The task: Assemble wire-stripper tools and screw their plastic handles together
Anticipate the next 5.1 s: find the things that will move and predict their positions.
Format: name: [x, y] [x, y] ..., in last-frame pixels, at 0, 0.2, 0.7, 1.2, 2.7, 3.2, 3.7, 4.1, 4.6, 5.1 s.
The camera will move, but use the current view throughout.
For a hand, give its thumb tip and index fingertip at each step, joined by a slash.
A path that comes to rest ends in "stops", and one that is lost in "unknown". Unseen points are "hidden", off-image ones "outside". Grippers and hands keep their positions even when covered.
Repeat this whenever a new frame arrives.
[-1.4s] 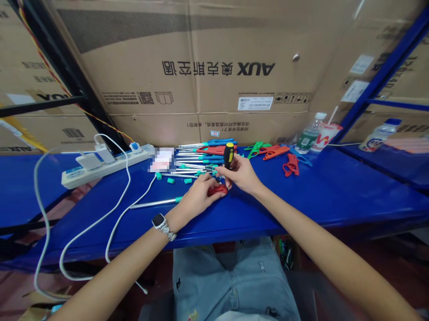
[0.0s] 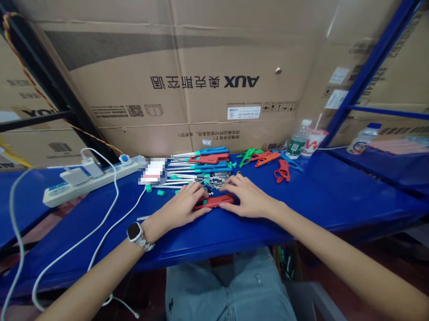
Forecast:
red-handled tool with metal tube: [214, 202] [212, 202] [208, 151] [222, 152] [209, 153] stops
green plastic handle half: [247, 158] [247, 158] [247, 158] [245, 158] [214, 193] [211, 203] stops
left hand: [212, 208]/[209, 202] [210, 212]/[208, 199] [190, 151]/[197, 152] [227, 150]/[230, 150] [203, 188]/[203, 189] [188, 198]/[192, 197] [184, 189]/[188, 186] [188, 187]/[189, 186] [194, 179]/[194, 181] [191, 180]/[192, 180]
right hand: [221, 205]/[222, 193] [219, 207]/[218, 200] [217, 153]/[216, 151] [253, 156]/[246, 154] [217, 198]/[218, 195] [217, 211]/[213, 199] [206, 196]/[207, 195] [211, 188]/[212, 188] [221, 188]/[221, 182] [219, 196]/[216, 188]

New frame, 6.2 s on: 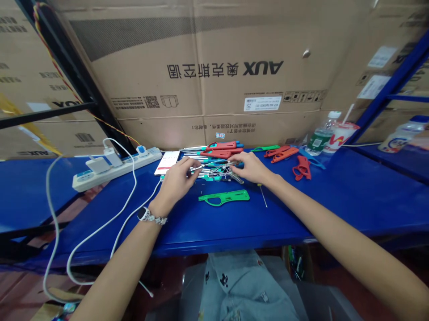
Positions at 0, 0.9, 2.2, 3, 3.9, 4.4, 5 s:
metal tube with wires and clear cartridge: [213, 167] [214, 164] [217, 162] [222, 162] [219, 178] [219, 180] [219, 182]
left hand: [200, 168]/[200, 169] [200, 167]/[200, 168] [205, 167]/[204, 166] [216, 152]/[215, 153] [207, 176]/[210, 174] [207, 176]/[210, 175] [209, 182]/[207, 184]
right hand: [232, 168]/[226, 165] [229, 167]/[229, 168] [233, 163]/[229, 160] [222, 178]/[222, 183] [230, 192]/[231, 189] [231, 193]/[231, 187] [232, 195]/[228, 183]

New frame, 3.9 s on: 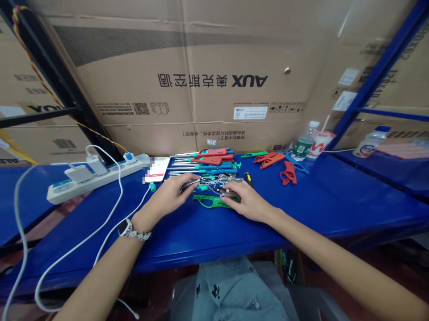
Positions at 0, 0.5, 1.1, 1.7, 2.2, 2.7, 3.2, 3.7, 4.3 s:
green plastic handle half: [216, 202] [216, 202] [217, 201] [213, 211] [214, 200] [212, 199] [214, 201] [218, 201] [215, 201]
metal tube with wires and clear cartridge: [210, 185] [210, 187] [210, 189] [209, 195] [205, 202] [207, 200] [211, 196] stops
left hand: [198, 183]/[201, 181] [197, 184]/[200, 182] [200, 190]/[198, 191] [199, 198]/[194, 202] [208, 207]/[200, 201] [208, 208]/[208, 198] [217, 196]/[212, 198] [217, 197]/[214, 201] [211, 205]/[210, 198]
right hand: [221, 199]/[221, 195] [222, 200]/[222, 194] [223, 201]/[218, 190] [225, 201]/[218, 198] [226, 198]/[219, 196] [220, 198]/[213, 196] [219, 193]/[214, 194] [220, 196]/[217, 196] [220, 198]/[219, 203]

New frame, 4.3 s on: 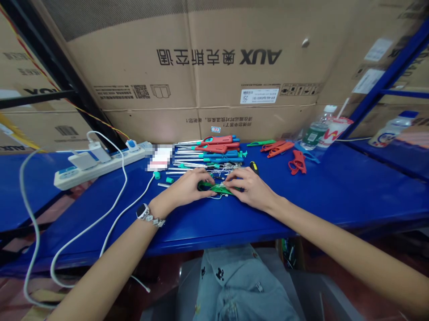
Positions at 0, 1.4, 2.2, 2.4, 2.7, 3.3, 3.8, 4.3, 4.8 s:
left hand: [216, 194]/[215, 187] [217, 194]/[217, 185] [219, 192]/[221, 181] [219, 190]/[219, 181] [217, 195]/[216, 196] [216, 188]/[216, 186] [216, 183]/[218, 185] [216, 188]/[216, 188] [214, 185]/[216, 188]
right hand: [226, 186]/[224, 191] [228, 186]/[220, 186] [230, 192]/[219, 187] [233, 190]/[220, 185] [232, 190]/[221, 185] [221, 189]/[220, 189] [221, 186]/[220, 186] [221, 185]/[219, 187] [226, 189]/[217, 183]

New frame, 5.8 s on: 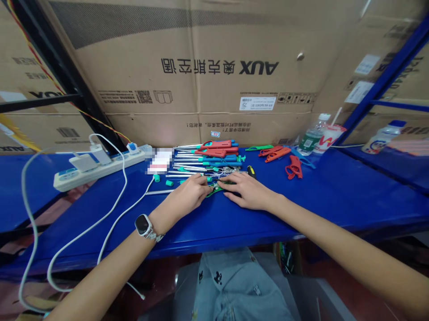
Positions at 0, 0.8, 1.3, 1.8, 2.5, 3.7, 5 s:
green plastic handle half: [217, 189] [218, 189] [217, 189] [224, 188] [224, 188] [208, 193] [218, 193]
metal tube with wires and clear cartridge: [214, 186] [214, 186] [215, 186] [221, 186] [221, 186] [202, 190] [207, 190]
left hand: [212, 190]/[211, 196] [209, 193]/[214, 192] [219, 193]/[221, 184] [221, 191]/[222, 189] [220, 190]/[223, 187] [194, 192]/[202, 191] [200, 190]/[208, 184]
right hand: [225, 195]/[215, 187] [224, 198]/[216, 187] [224, 198]/[216, 187] [230, 201]/[220, 185] [232, 195]/[223, 188] [203, 191]/[202, 192] [214, 184]/[210, 186]

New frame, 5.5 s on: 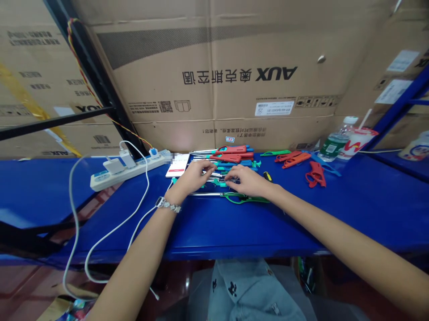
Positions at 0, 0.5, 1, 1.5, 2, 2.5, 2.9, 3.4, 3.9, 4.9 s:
green plastic handle half: [276, 153] [276, 153] [276, 153] [276, 153] [282, 149] [273, 151] [255, 175] [246, 193] stops
left hand: [214, 168]/[217, 171] [224, 178]/[226, 180] [229, 166]/[232, 168] [246, 165]/[247, 166] [268, 154]/[270, 153] [261, 152]/[264, 152] [248, 171]/[250, 169] [236, 208]/[234, 189] [239, 202]/[235, 193] [242, 203]/[238, 195]
right hand: [227, 182]/[224, 183] [247, 178]/[243, 179] [252, 172]/[250, 168] [277, 166]/[266, 165] [283, 156]/[278, 153] [279, 157]/[275, 145] [259, 182]/[254, 174] [250, 198]/[245, 193] [249, 200]/[243, 194] [246, 200]/[242, 193]

